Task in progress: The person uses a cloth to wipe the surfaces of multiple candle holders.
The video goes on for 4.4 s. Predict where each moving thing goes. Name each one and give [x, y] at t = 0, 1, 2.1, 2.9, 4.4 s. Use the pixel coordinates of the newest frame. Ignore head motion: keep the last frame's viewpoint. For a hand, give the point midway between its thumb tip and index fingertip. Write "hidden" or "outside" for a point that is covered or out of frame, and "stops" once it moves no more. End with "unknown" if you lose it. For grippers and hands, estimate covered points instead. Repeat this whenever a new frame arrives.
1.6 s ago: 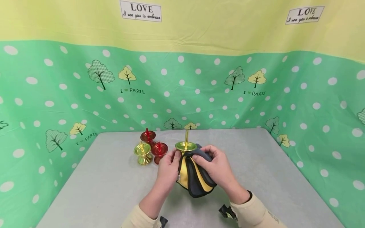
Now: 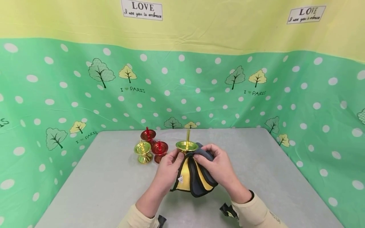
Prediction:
right hand: [195, 157] [195, 158] [193, 167] [191, 172] [193, 168]

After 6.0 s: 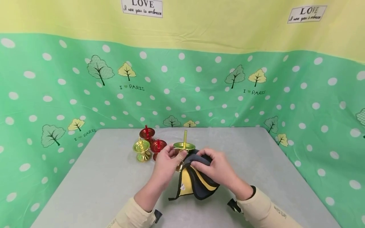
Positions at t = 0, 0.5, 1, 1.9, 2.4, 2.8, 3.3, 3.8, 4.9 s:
gold candle holder: [184, 151] [183, 151] [185, 152] [189, 160] [187, 146] [187, 140] stops
gray and yellow cloth: [197, 177] [198, 176] [196, 181] [209, 179] [217, 174] [217, 175] [215, 176] [214, 178] [214, 181]
left hand: [184, 150] [180, 145] [187, 153] [189, 161] [187, 146] [187, 142] [182, 139] [182, 139] [154, 153]
right hand: [192, 163] [193, 161] [190, 169] [201, 164] [213, 161] [214, 161] [212, 163] [211, 166] [212, 167]

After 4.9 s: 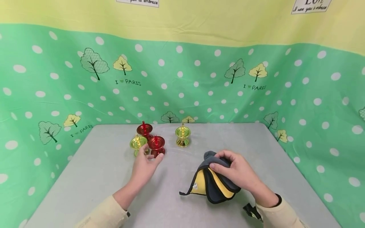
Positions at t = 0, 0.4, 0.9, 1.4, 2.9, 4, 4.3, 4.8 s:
red candle holder: [157, 146] [157, 146] [159, 144] [161, 144] [181, 155] [178, 155] stops
gray and yellow cloth: [212, 180] [213, 180] [212, 180] [210, 179] [206, 149] [199, 166] [194, 166] [191, 164]
left hand: [152, 150] [154, 148] [156, 142] [157, 139] [185, 156] [178, 150] [178, 154] [177, 151]
right hand: [211, 166] [210, 166] [210, 166] [208, 164] [185, 157] [199, 153] [190, 159] [187, 164]

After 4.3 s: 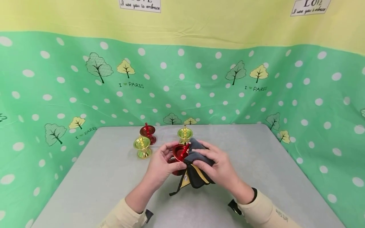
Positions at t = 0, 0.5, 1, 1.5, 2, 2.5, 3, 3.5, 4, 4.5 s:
red candle holder: [180, 156] [179, 154] [181, 156] [179, 158] [181, 162] [175, 166] [179, 153] [179, 153] [180, 156] [178, 154]
gray and yellow cloth: [196, 166] [193, 164] [194, 162] [193, 165] [196, 167] [191, 168] [191, 161] stops
left hand: [181, 154] [179, 151] [184, 152] [181, 149] [185, 156] [178, 161] [182, 149] [180, 148] [177, 147] [181, 151]
right hand: [192, 159] [189, 163] [189, 163] [189, 160] [189, 168] [185, 168] [186, 161] [187, 157] [190, 155] [186, 158]

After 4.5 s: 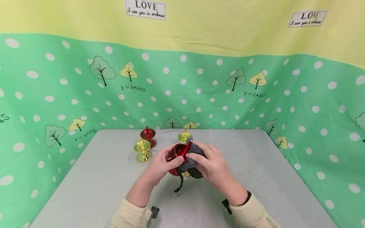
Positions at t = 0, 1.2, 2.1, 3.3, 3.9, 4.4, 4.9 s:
red candle holder: [180, 156] [179, 161] [188, 168] [184, 149] [193, 178] [189, 161] [186, 150]
gray and yellow cloth: [193, 161] [195, 163] [197, 158] [200, 174] [199, 159] [209, 164] [202, 168]
left hand: [183, 153] [179, 157] [190, 170] [187, 151] [195, 170] [188, 156] [183, 147]
right hand: [188, 161] [190, 159] [191, 154] [194, 153] [191, 155] [199, 147] [195, 152]

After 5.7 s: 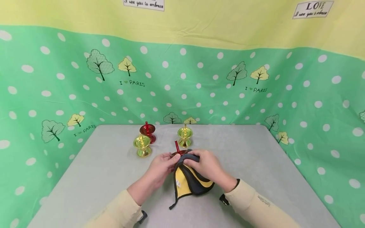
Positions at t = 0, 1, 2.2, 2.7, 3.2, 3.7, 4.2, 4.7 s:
gray and yellow cloth: [192, 177] [192, 174] [193, 176] [200, 179] [195, 175] [193, 175] [188, 179] [191, 179]
right hand: [183, 160] [186, 158] [184, 162] [188, 167] [185, 160] [185, 160] [180, 162] [181, 162]

